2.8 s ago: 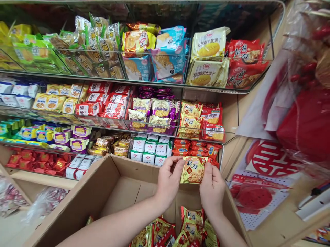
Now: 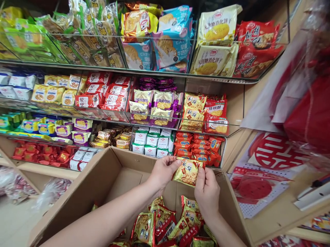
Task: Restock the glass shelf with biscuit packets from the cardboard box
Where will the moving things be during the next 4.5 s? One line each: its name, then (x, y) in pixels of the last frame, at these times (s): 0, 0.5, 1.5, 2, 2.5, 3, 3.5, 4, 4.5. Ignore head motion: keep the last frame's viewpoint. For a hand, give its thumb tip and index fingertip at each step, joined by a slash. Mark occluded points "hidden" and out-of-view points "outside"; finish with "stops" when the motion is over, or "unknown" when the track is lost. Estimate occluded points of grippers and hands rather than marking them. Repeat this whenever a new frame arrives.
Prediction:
gold biscuit packet: (188, 172) (187, 170) (190, 143) (205, 100) hidden hidden hidden hidden hidden
left hand: (185, 160)/(181, 161) (180, 157)/(176, 163) (175, 127)/(176, 134) (189, 105)/(190, 106) unknown
right hand: (201, 170)/(197, 172) (203, 162)/(197, 171) (196, 153)/(204, 136) (218, 113)/(213, 97) (198, 90)/(196, 89) (188, 93)/(189, 93) (194, 83)/(193, 88) (195, 102)/(194, 93) (198, 114)/(198, 103)

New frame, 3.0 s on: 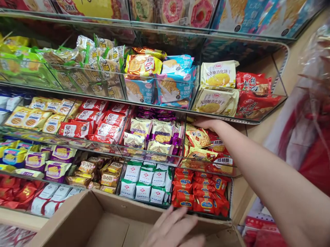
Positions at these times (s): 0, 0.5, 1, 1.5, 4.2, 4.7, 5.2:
right hand: (190, 124)/(191, 123) (197, 117)/(195, 120) (199, 136)/(197, 126) (205, 152)/(202, 138) (202, 118)/(202, 122) (215, 227)/(203, 223) outside

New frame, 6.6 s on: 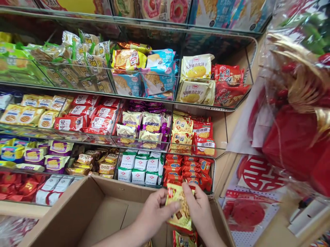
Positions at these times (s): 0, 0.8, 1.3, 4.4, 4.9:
gold biscuit packet: (180, 206) (178, 195) (182, 184) hidden hidden
left hand: (182, 203)/(179, 200) (165, 178)/(169, 182) (166, 164)/(170, 171) unknown
right hand: (184, 184)/(183, 191) (192, 182)/(189, 190) (196, 183)/(202, 169) unknown

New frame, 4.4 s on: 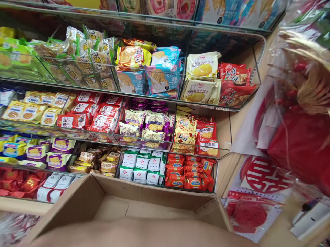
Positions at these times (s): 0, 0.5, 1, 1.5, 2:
gold biscuit packet: (187, 243) (187, 243) (185, 243) (175, 225) (189, 215)

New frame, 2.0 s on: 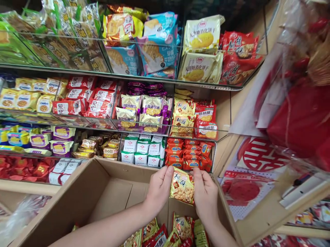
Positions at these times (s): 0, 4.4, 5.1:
gold biscuit packet: (183, 226) (172, 216) (166, 242)
left hand: (173, 168)/(176, 179) (151, 244)/(159, 232) (154, 223)/(156, 210)
right hand: (196, 169)/(191, 177) (173, 229)/(168, 227) (174, 236)/(174, 235)

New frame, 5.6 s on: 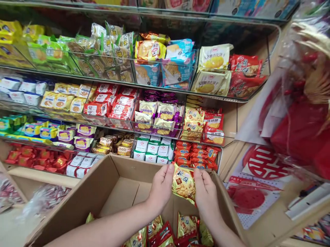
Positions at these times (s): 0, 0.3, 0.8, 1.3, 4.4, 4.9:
gold biscuit packet: (184, 183) (186, 182) (190, 185) (191, 185) hidden hidden
left hand: (174, 165)/(178, 173) (176, 165)/(177, 174) (183, 166)/(186, 172) (183, 166)/(188, 171) unknown
right hand: (195, 171)/(190, 177) (198, 170)/(194, 179) (203, 167)/(198, 175) (206, 169)/(201, 174) (209, 108)/(204, 102) (228, 157)/(215, 153)

